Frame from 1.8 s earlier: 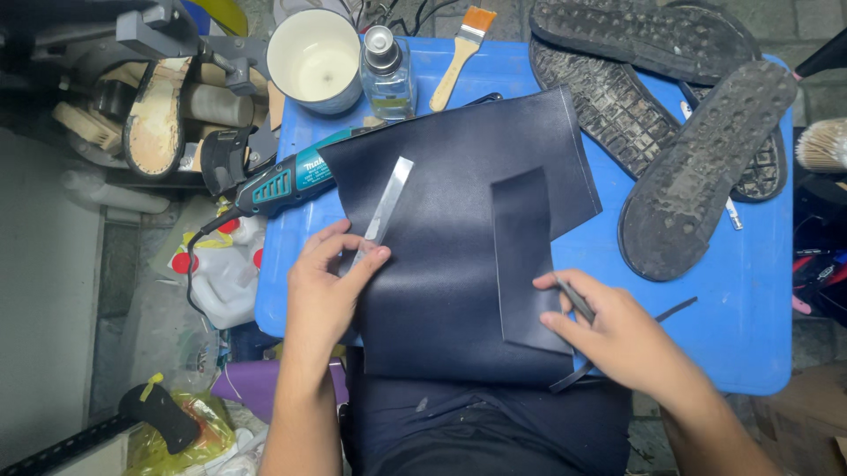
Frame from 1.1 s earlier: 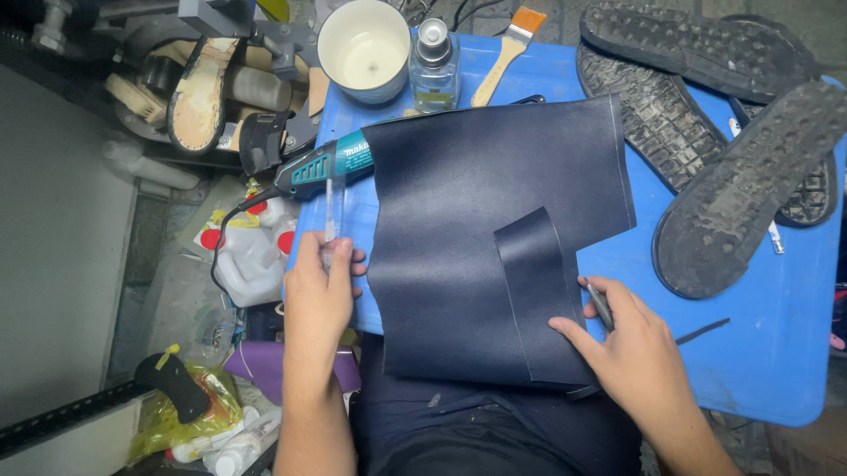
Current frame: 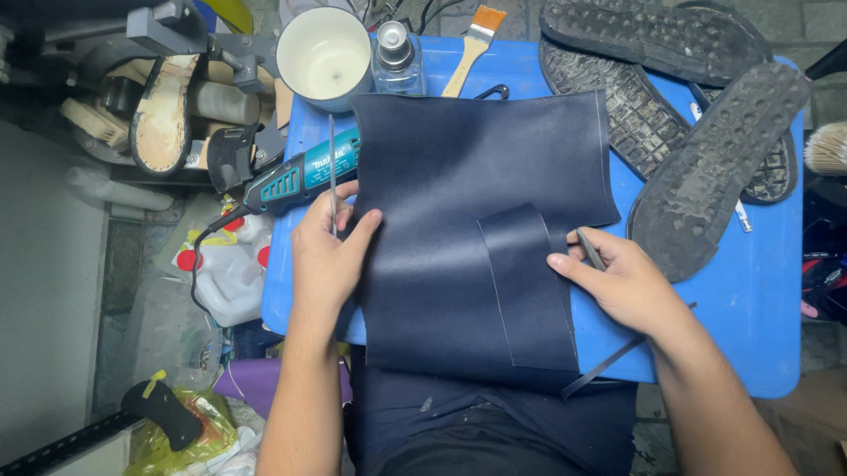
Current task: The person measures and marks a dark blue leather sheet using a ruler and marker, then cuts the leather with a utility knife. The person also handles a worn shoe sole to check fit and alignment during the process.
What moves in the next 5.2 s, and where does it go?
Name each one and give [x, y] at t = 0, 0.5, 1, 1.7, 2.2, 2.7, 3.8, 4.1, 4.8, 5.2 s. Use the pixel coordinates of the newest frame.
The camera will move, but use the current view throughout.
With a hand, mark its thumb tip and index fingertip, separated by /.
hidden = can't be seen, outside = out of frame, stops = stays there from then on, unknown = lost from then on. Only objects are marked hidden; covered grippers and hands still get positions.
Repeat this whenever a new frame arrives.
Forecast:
large dark blue leather sheet: [457, 231] [471, 215] [428, 186] [438, 177] [438, 177] [438, 177] [438, 177] [448, 202] [443, 221] [431, 227]
small dark blue leather piece: [525, 288] [547, 264] [497, 179] [525, 280] [512, 307] [522, 294] [527, 282] [536, 260] [513, 219] [481, 180]
metal ruler: [332, 192] [268, 165] [301, 142] [434, 240] [513, 270] [476, 323] [339, 157] [315, 166] [292, 249] [315, 248]
gray utility knife: [592, 253] [610, 194] [530, 154] [583, 273] [641, 305] [591, 293] [632, 257] [636, 233] hidden hidden
left hand: [376, 216]/[355, 189] [334, 178]/[313, 199] [333, 156]/[325, 158] [462, 261]/[439, 242] [495, 292]/[491, 274] [481, 371]/[464, 312] [361, 179]/[331, 182] [368, 167]/[329, 193] [349, 232]/[312, 255] [354, 249]/[333, 255]
right hand: [549, 260]/[568, 264] [570, 212]/[573, 192] [502, 192]/[529, 148] [541, 285]/[554, 262] [609, 295]/[617, 273] [558, 293]/[578, 274] [594, 259]/[606, 243] [599, 229]/[587, 213] [559, 163]/[535, 147] [574, 136]/[572, 125]

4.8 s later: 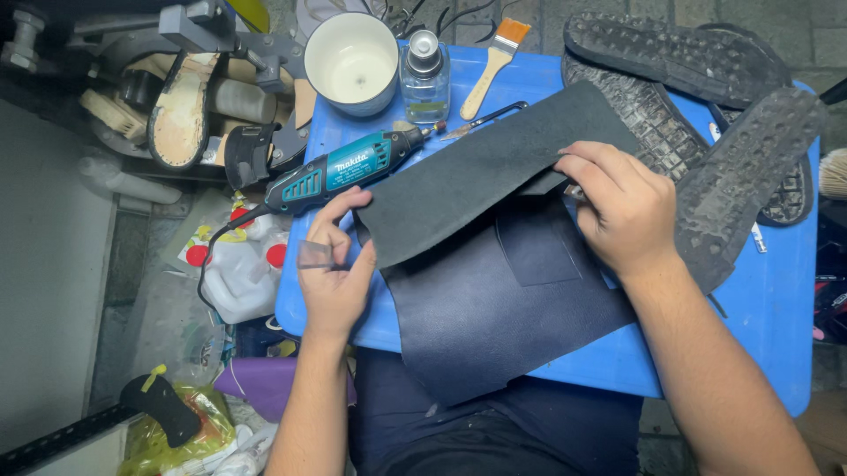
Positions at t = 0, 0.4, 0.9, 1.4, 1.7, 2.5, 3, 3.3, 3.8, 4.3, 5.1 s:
large dark blue leather sheet: [476, 238] [459, 242] [482, 215] [484, 198] [484, 198] [404, 235] [387, 231] [398, 218] stops
small dark blue leather piece: [536, 235] [508, 196] [541, 327] [513, 333] [511, 345] [531, 336] [551, 279] [560, 296] stops
metal ruler: [318, 257] [337, 255] [356, 245] [414, 277] [373, 156] [134, 205] [207, 265] [253, 269] [465, 234] [458, 248] [458, 248]
gray utility knife: hidden hidden [635, 306] [621, 308] [619, 319] [622, 283] [560, 173] [654, 197] [775, 301] [757, 302] [754, 300]
left hand: [374, 242]/[336, 264] [375, 258]/[353, 263] [392, 265]/[356, 293] [433, 295]/[408, 283] [403, 189]/[368, 186] [251, 181]/[225, 238] [266, 285]/[232, 314] [315, 284]/[275, 308] [476, 255]/[449, 216] [559, 356]/[589, 228] [579, 291]/[592, 221]
right hand: [587, 183]/[566, 166] [608, 159]/[609, 148] [591, 304]/[590, 292] [577, 307]/[604, 265] [575, 321]/[598, 293] [586, 293]/[611, 271] [542, 197]/[548, 165] [613, 211]/[635, 176] [764, 287]/[828, 266] [753, 266]/[780, 253] [777, 302]/[788, 307]

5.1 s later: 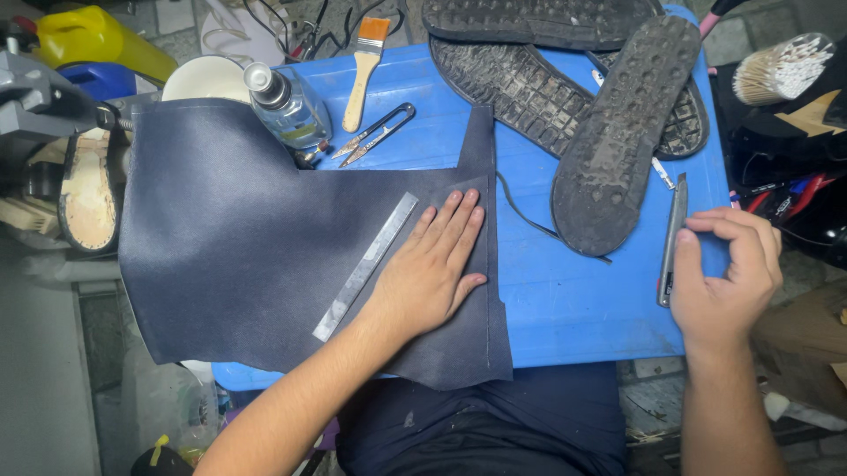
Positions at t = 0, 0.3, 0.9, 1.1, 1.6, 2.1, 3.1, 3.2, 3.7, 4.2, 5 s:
blue and black marker: hidden hidden hidden [835, 176] [754, 200] [792, 298] [551, 209] [542, 221] [612, 209] [498, 255] [543, 357]
small blue marker cap: hidden hidden hidden hidden hidden hidden [416, 231] [405, 262] [370, 207] [341, 163] [364, 166]
left hand: [486, 281]/[477, 209] [487, 275]/[476, 205] [477, 270]/[474, 202] [479, 271]/[477, 202] [491, 271]/[482, 199] [489, 320]/[472, 221] [442, 318]/[428, 291] [435, 295]/[415, 251] [420, 267]/[414, 274] [395, 206]/[383, 183] [476, 316]/[486, 226]
right hand: [685, 238]/[694, 241] [686, 233]/[691, 233] [820, 217]/[826, 207] [795, 192]/[785, 177] [758, 212]/[757, 204] [776, 274]/[773, 258] [528, 211]/[503, 207] [534, 217]/[498, 237] [595, 187]/[567, 228] [470, 269]/[470, 242] [509, 360]/[514, 338]

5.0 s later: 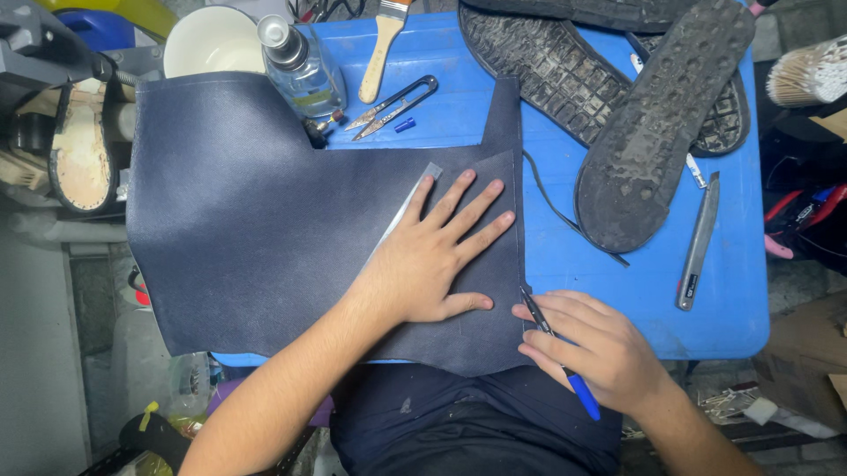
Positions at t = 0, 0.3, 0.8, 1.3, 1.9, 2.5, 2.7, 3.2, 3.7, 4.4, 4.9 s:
large dark blue leather sheet: [315, 235] [315, 235] [315, 235] [315, 235] [315, 235] [315, 235] [315, 235] [289, 243] [332, 266] [284, 262] [307, 262]
blue and black marker: [561, 354] [559, 359] [554, 363] [567, 357] [561, 360] [616, 257] [593, 296] [580, 363] [538, 173] [742, 77] [581, 169]
thin dark leather strip: [562, 217] [562, 217] [562, 217] [562, 217] [562, 217] [562, 217] [562, 217] [562, 217] [509, 166] [616, 133] [694, 109]
left hand: [491, 308]/[507, 215] [491, 313]/[510, 221] [501, 323]/[508, 222] [508, 323]/[504, 228] [507, 320]/[507, 266] [510, 301]/[507, 240] [490, 271]/[492, 220] [416, 188]/[398, 153] [387, 169]/[366, 158] [370, 185]/[367, 149] [505, 333]/[480, 202]
right hand: [525, 356]/[532, 334] [522, 357]/[530, 340] [521, 358]/[524, 341] [546, 356]/[536, 338] [533, 360]/[528, 341] [584, 245]/[567, 222] [558, 269]/[549, 251] [519, 373]/[573, 375] [523, 162]/[526, 147] [716, 81]/[741, 90] [551, 152]/[538, 149]

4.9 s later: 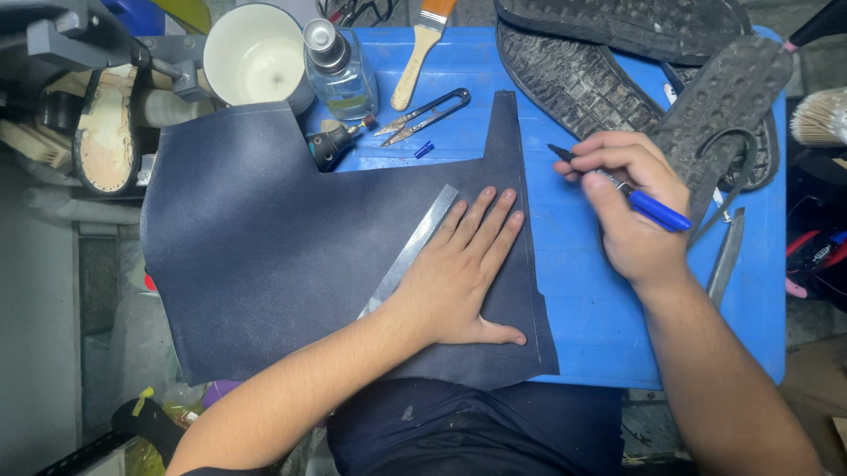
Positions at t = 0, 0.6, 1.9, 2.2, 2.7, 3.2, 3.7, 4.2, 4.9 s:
blue and black marker: [622, 189] [594, 188] [566, 192] [564, 197] [570, 192] [566, 210] [569, 244] [573, 300] [577, 361]
left hand: [524, 344]/[513, 212] [532, 324]/[522, 212] [530, 304]/[515, 205] stops
right hand: [594, 170]/[580, 165] [559, 183]/[557, 169] [536, 187]/[538, 169] [536, 191]/[536, 173] [541, 185]/[541, 170] [538, 203]/[537, 186] [541, 235]/[541, 217] [544, 286]/[546, 263] [548, 342]/[550, 317]

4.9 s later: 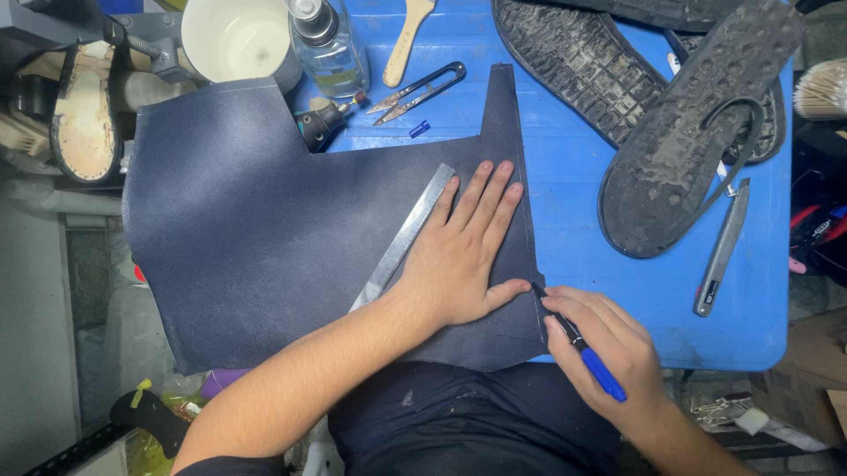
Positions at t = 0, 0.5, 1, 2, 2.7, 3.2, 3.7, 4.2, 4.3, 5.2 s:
small dark blue leather piece: [508, 247] [508, 247] [508, 247] [508, 247] [508, 247] [508, 247] [508, 247] [494, 242] stops
blue and black marker: [580, 344] [589, 346] [585, 343] [588, 416] [596, 363] [596, 412] [644, 354] [625, 350] [630, 350] [613, 347]
left hand: [528, 286]/[510, 183] [527, 291]/[526, 254] [528, 309]/[514, 292] [529, 322]/[511, 297] [531, 331]/[514, 296] [530, 332]/[514, 294] [519, 329]/[510, 285] [491, 333]/[481, 285] [488, 329]/[492, 274] [490, 286]/[479, 196]
right hand: [550, 325]/[551, 300] [559, 325]/[561, 300] [554, 326]/[556, 300] [560, 382]/[565, 362] [563, 339]/[568, 317] [565, 379]/[569, 362] [611, 330]/[610, 311] [593, 326]/[588, 309] [596, 326]/[587, 307] [566, 330]/[570, 304]

